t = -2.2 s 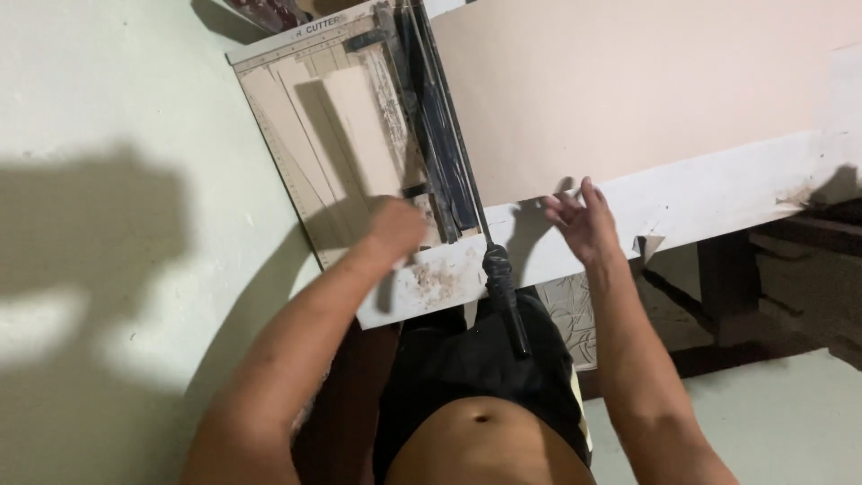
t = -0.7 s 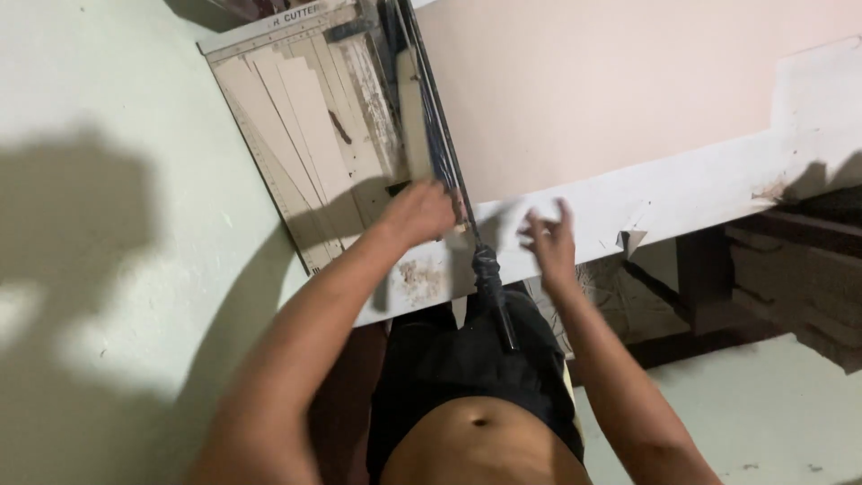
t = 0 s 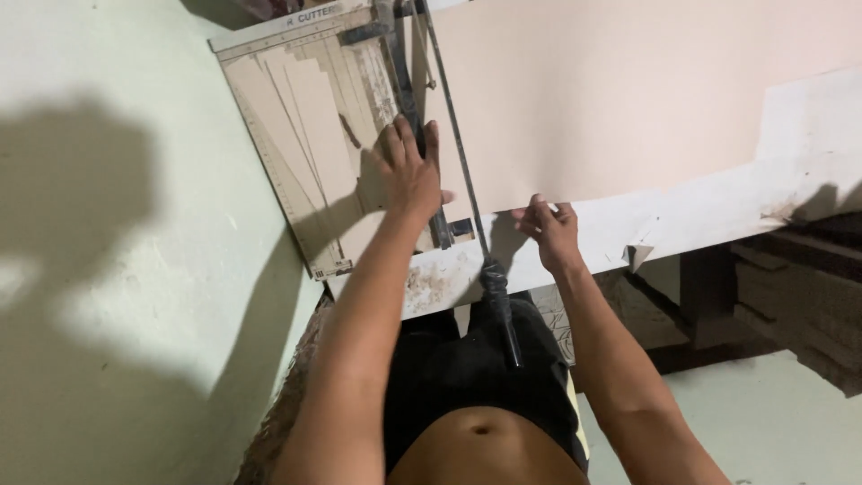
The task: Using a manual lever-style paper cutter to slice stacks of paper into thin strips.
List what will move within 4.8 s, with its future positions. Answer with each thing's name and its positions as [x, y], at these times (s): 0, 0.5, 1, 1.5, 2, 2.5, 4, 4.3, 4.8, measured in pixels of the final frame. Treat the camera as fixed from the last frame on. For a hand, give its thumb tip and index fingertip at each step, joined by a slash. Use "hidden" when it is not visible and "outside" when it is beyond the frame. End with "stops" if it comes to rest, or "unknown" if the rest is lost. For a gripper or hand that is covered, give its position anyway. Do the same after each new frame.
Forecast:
beige paper sheet: [593, 92] [604, 91] [596, 89] [603, 83] [781, 163] [750, 152] [581, 108] [588, 113] [588, 113]
beige paper strip: hidden [433, 118] [434, 161] [317, 155] hidden hidden hidden hidden hidden
left hand: [452, 196]/[431, 127] [441, 197]/[431, 127] [436, 206]/[430, 207] [358, 227]/[364, 223] [398, 220]/[394, 201] [399, 254]/[391, 237] [444, 198]/[431, 142] [434, 196]/[432, 123] [439, 199]/[436, 136]
right hand: [538, 195]/[536, 199] [482, 278]/[488, 239] [493, 172]/[479, 167] [523, 222]/[523, 227] outside outside [531, 210]/[538, 203] [523, 222]/[513, 230] [470, 318]/[500, 266]

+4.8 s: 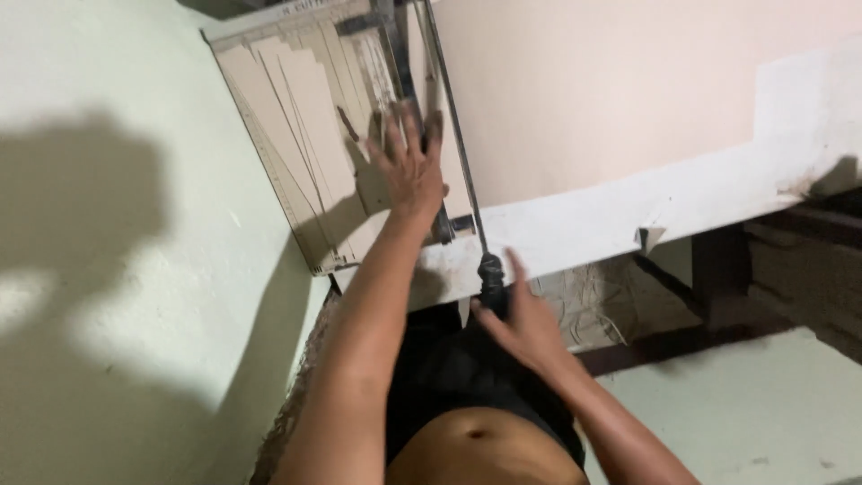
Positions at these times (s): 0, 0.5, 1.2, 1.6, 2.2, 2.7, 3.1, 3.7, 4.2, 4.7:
beige paper sheet: [599, 81] [595, 96] [588, 79] [588, 79] [571, 83] [578, 78] [578, 78] [564, 108] [557, 86] [561, 84]
pile of beige paper strips: [294, 145] [294, 145] [294, 145] [294, 145] [294, 145] [294, 145] [294, 145] [294, 145] [316, 140] [315, 135]
beige paper strip: [431, 101] [323, 135] [324, 140] [324, 140] hidden hidden hidden hidden hidden hidden
beige paper strip: hidden hidden hidden [432, 117] [325, 140] [325, 140] [325, 140] hidden hidden hidden
beige paper strip: hidden hidden hidden hidden hidden hidden [438, 113] [363, 156] hidden hidden
left hand: [441, 181]/[434, 114] [367, 210]/[377, 197] [440, 188]/[427, 113] [451, 199]/[444, 193] [443, 184]/[429, 116] [441, 185]/[428, 112] [454, 170]/[451, 160] [390, 239]/[385, 248] [356, 142]/[286, 116] [450, 175]/[424, 102]
right hand: [479, 302]/[507, 247] [552, 191]/[561, 199] [476, 283]/[492, 233] [523, 249]/[543, 220] [534, 184]/[534, 187] [480, 272]/[494, 231] [515, 261]/[514, 241] [554, 209]/[563, 214] [544, 185]/[542, 187] [541, 180]/[536, 186]

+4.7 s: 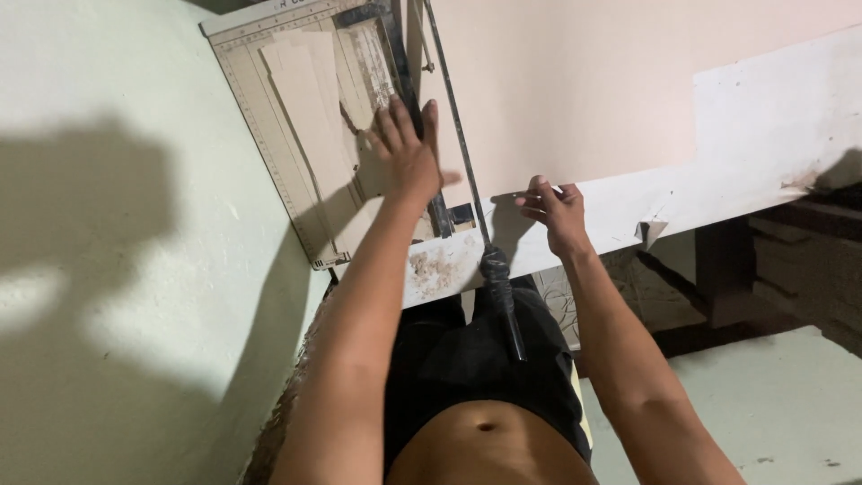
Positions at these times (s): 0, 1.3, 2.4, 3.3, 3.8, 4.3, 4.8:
beige paper sheet: [559, 81] [547, 95] [549, 74] [549, 74] [549, 74] [535, 105] [524, 81]
beige paper strip: hidden hidden [434, 107] [321, 121] hidden hidden hidden
beige paper strip: hidden hidden hidden hidden [441, 101] [323, 133] hidden
left hand: [450, 171]/[424, 99] [375, 185]/[385, 177] [465, 192]/[458, 190] [450, 183]/[433, 108] [452, 182]/[452, 124] [373, 207]/[380, 200] [448, 182]/[430, 110]
right hand: [540, 177]/[535, 183] [553, 194]/[563, 194] [535, 225]/[559, 208] [483, 268]/[511, 223] [482, 289]/[502, 252] [545, 201]/[549, 202] [497, 256]/[521, 216]

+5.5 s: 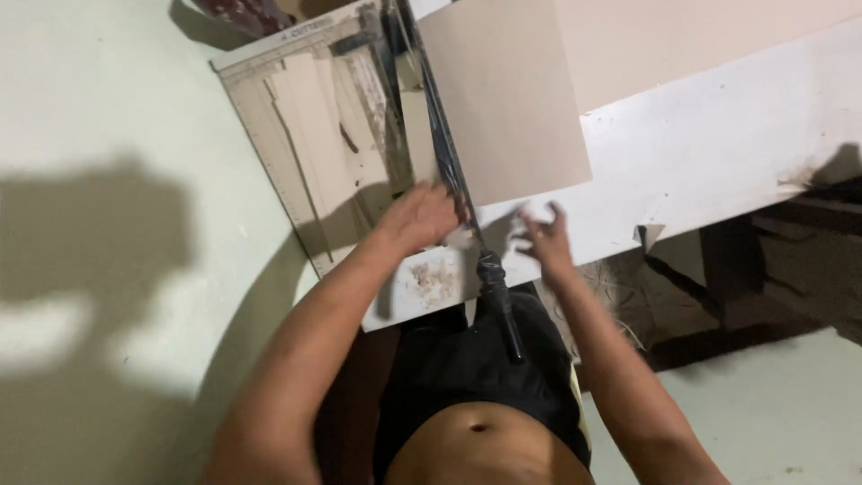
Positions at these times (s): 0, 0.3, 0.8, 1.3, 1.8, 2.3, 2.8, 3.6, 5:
beige paper sheet: [509, 97] [496, 124] [489, 109] [489, 109] [490, 144] [472, 115] [472, 115] [453, 118] [462, 122]
beige paper strip: [420, 145] [321, 154] hidden hidden hidden hidden hidden hidden hidden
beige paper strip: hidden hidden hidden [432, 129] [320, 155] hidden hidden hidden hidden
beige paper strip: hidden hidden hidden hidden hidden hidden [427, 125] [328, 160] hidden
left hand: [450, 215]/[443, 217] [368, 214]/[376, 208] [441, 196]/[420, 132] [456, 186]/[450, 179] [373, 213]/[379, 211] [438, 195]/[418, 135] [449, 198]/[450, 158] [445, 195]/[417, 130] [355, 226]/[376, 211]
right hand: [525, 215]/[544, 210] [532, 205]/[540, 213] [474, 286]/[499, 236] [484, 295]/[502, 248] [551, 209]/[557, 180] [481, 277]/[526, 216] [480, 304]/[500, 248] [508, 193]/[507, 161] [488, 191]/[508, 178]

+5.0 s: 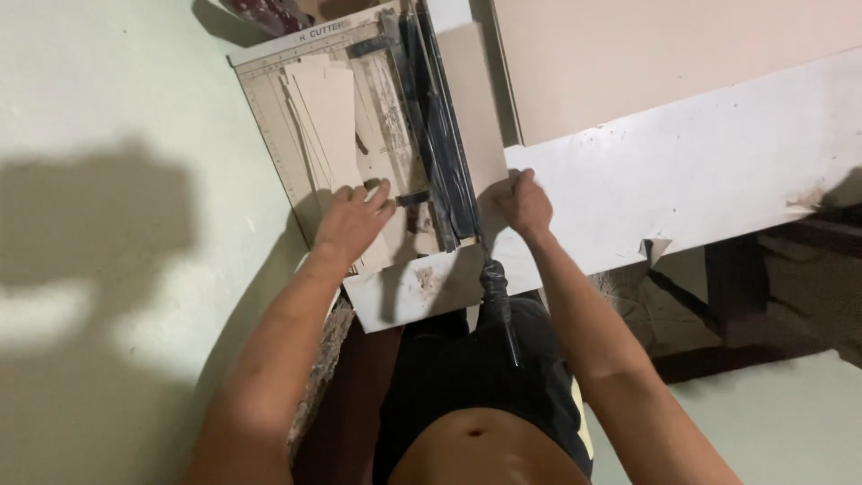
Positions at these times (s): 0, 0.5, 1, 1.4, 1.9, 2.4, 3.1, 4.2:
beige paper sheet: [475, 124] [453, 123] [463, 117] [463, 117] [463, 117] [462, 117] [440, 124] hidden
beige paper strip: hidden hidden hidden hidden [443, 138] [342, 151] [342, 151] hidden
left hand: [363, 223]/[385, 209] [450, 203]/[434, 155] [450, 203]/[437, 141] [451, 205]/[434, 140] [473, 208]/[463, 207] [367, 227]/[384, 215] [451, 199]/[434, 136] [448, 222]/[456, 216]
right hand: [497, 195]/[518, 182] [493, 203]/[492, 171] [472, 301]/[497, 256] [482, 307]/[504, 260] [506, 257]/[515, 235] [484, 180]/[497, 170] [468, 187]/[461, 178] [490, 323]/[492, 268]

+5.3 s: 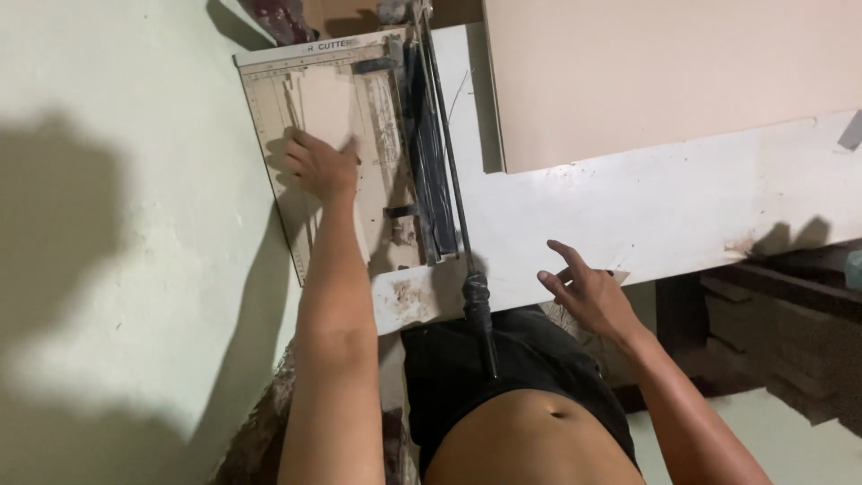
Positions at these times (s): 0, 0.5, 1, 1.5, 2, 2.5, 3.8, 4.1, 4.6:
large beige paper sheet: [667, 70] [667, 70] [700, 75] [749, 77] [639, 154] [594, 146] [619, 127] [589, 129] [598, 124]
beige paper strip: hidden hidden hidden hidden hidden hidden [367, 147] [308, 136] [308, 136]
left hand: [350, 140]/[294, 131] [354, 205]/[309, 195] [505, 118]/[478, 66] [564, 143]/[551, 130] [391, 265]/[381, 252] [445, 209]/[427, 167] [386, 235]/[384, 244] [410, 199]/[414, 157] [427, 200]/[423, 138]
right hand: [540, 276]/[550, 246] [538, 258]/[551, 237] [599, 121]/[594, 144] [623, 168]/[624, 177] [516, 230]/[517, 240] [498, 215]/[494, 225] [551, 204]/[554, 217] [516, 218]/[517, 221] [450, 309]/[474, 259]

